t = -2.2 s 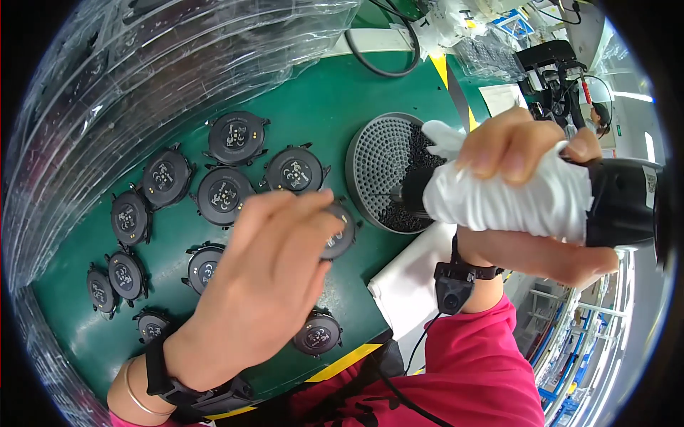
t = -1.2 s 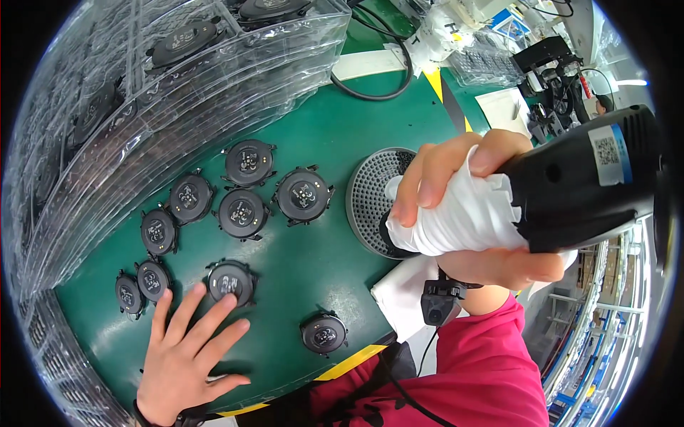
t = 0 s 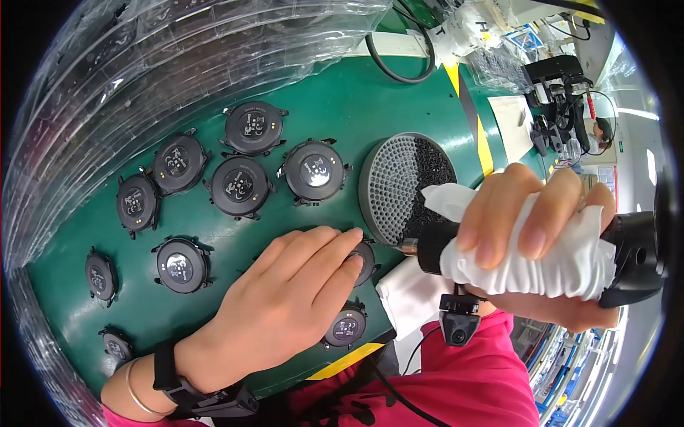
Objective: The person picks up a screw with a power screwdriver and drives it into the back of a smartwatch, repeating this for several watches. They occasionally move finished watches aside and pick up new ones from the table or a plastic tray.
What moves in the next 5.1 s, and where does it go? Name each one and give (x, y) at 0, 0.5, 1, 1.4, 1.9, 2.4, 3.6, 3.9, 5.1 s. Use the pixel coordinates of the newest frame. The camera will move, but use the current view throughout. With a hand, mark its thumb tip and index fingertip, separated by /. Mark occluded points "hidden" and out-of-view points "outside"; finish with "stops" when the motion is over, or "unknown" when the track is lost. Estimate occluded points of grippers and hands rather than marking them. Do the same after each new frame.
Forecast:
power screwdriver wrapped in white cloth: (531, 254) (511, 265) (515, 272) (509, 282) (513, 276) (508, 284) (523, 239) (519, 226) (510, 227)
left hand: (331, 293)/(351, 260) (336, 297)/(356, 262) (348, 289)/(351, 281) (342, 291)/(349, 282) (347, 296)/(350, 281) (350, 295)/(351, 281) (339, 296)/(355, 265) (337, 304)/(351, 259) unknown
right hand: (603, 338)/(613, 165) (567, 369)/(586, 219) (592, 342)/(592, 216) (588, 354)/(586, 240) (589, 353)/(586, 239) (586, 363)/(582, 247) (598, 335)/(602, 183) (597, 330)/(589, 130) (571, 363)/(575, 177)

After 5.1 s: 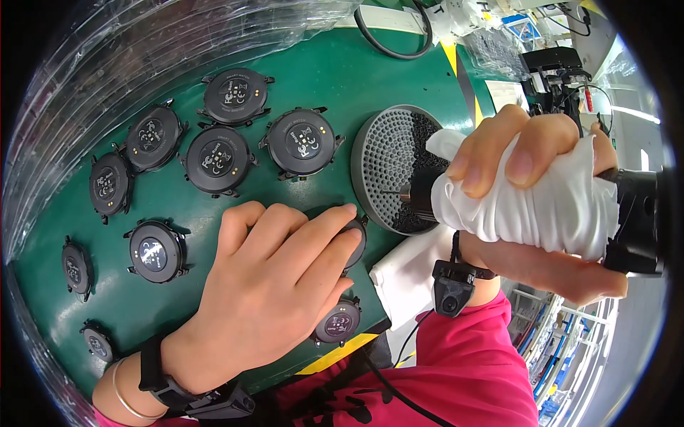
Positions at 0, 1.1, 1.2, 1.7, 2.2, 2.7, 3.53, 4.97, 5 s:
power screwdriver wrapped in white cloth: (529, 205) (527, 249) (526, 245) (518, 262) (506, 291) (504, 296) (508, 274) (542, 229) (543, 233)
right hand: (586, 357)/(607, 146) (591, 365)/(618, 214) (587, 362)/(616, 211) (557, 388)/(592, 247) outside/(564, 304) outside/(569, 346) (566, 398)/(612, 263) (608, 355)/(646, 178) (609, 360)/(644, 183)

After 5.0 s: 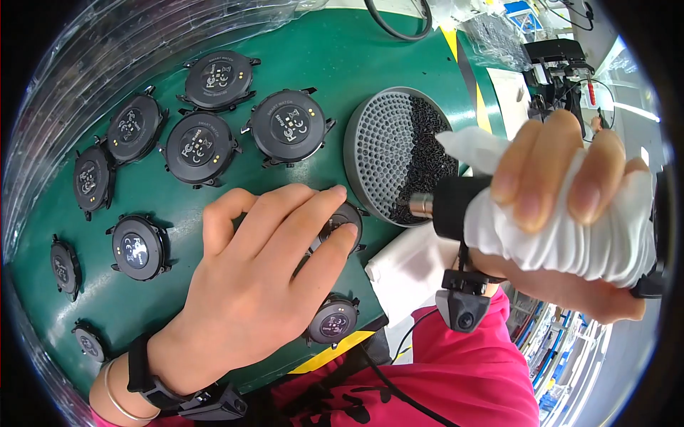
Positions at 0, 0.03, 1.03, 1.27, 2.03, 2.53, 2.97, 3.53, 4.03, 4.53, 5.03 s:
power screwdriver wrapped in white cloth: (550, 222) (553, 226) (530, 240) (522, 243) (532, 209) (532, 189) (544, 211) (527, 236) (524, 254) (549, 174) (542, 185)
black round smartwatch: (336, 226) (337, 226) (336, 226) (336, 224) (330, 224) (329, 220) (329, 213) (330, 212) (329, 212) (287, 126) (260, 101)
black round smartwatch: hidden hidden hidden hidden hidden hidden hidden hidden hidden (250, 267) (266, 244)
left hand: (307, 267)/(342, 230) (308, 266)/(342, 230) (310, 264)/(339, 229) (311, 264)/(339, 229) (310, 265)/(339, 233) (302, 264)/(337, 222) (307, 260)/(335, 212) (307, 259)/(334, 213) (312, 259)/(337, 214) (260, 188)/(287, 114) (257, 289)/(293, 245)

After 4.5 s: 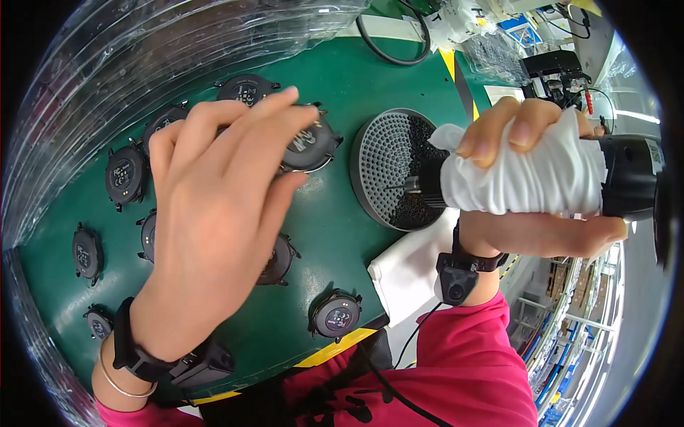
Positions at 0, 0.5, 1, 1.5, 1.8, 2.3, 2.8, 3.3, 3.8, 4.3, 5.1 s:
power screwdriver wrapped in white cloth: (529, 178) (521, 187) (519, 227) (488, 255) (510, 217) (521, 180) (535, 203) (516, 224) (503, 206) (504, 207) (514, 216)
black round smartwatch: (305, 141) (282, 118) stops
black round smartwatch: (269, 259) (284, 241) (344, 235) (342, 234) (345, 236) (344, 232) (344, 232) (345, 233) (360, 232) (353, 228) (348, 232)
left hand: (281, 193)/(307, 131) (272, 284)/(308, 243) (323, 273)/(347, 244) (328, 271)/(343, 246) (330, 275)/(347, 248) (320, 276)/(352, 233) (319, 276)/(351, 234) (327, 279)/(351, 236) (360, 270)/(354, 259) (360, 266)/(356, 255) (343, 275)/(348, 252)
right hand: (616, 266)/(577, 118) (607, 291)/(563, 128) (611, 335)/(586, 183) (547, 393)/(547, 211) (595, 326)/(560, 172) (618, 285)/(566, 117) (617, 304)/(590, 160) (598, 329)/(579, 159) (606, 222)/(537, 133) (612, 234)/(539, 164) (604, 312)/(568, 179)

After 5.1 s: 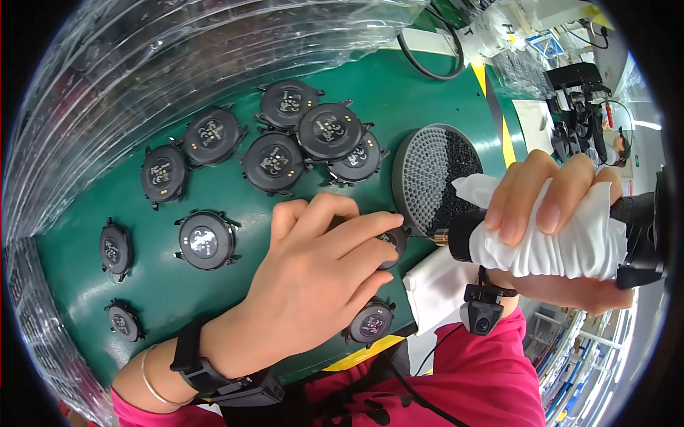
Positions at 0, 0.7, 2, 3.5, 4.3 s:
power screwdriver wrapped in white cloth: (547, 235) (529, 273) (539, 247) (554, 214) (562, 234)
black round smartwatch: (385, 243) (383, 242) (377, 240) (355, 266) (378, 256)
left hand: (376, 285)/(384, 263) (372, 284)/(385, 262) (345, 272)/(386, 247) (364, 278)/(382, 238) (351, 289)/(391, 264)
right hand: (620, 326)/(598, 202) (602, 344)/(595, 213) (586, 389)/(607, 189) (608, 346)/(598, 165) (607, 355)/(590, 203)

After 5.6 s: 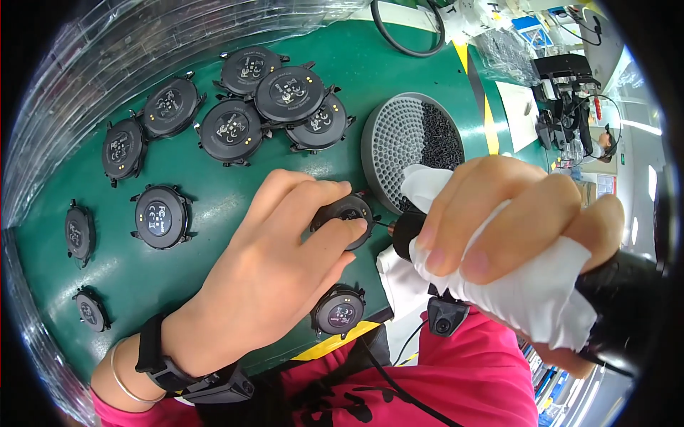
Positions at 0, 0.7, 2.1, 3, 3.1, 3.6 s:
power screwdriver wrapped in white cloth: (513, 272) (555, 189) (539, 223) (523, 224) (530, 226) (542, 231)
black round smartwatch: (344, 221) (240, 246) (240, 246) hidden hidden hidden
black round smartwatch: (340, 312) (333, 271) (354, 231) stops
left hand: (327, 261)/(351, 231) (318, 310)/(350, 273) (336, 266)/(357, 239) (341, 268)/(367, 239) (348, 268)/(368, 244) (361, 264)/(356, 249)
right hand: (560, 372)/(545, 270) (618, 319)/(594, 158) (580, 384)/(590, 186) (609, 339)/(586, 168) (611, 339)/(593, 182) (631, 301)/(599, 198)

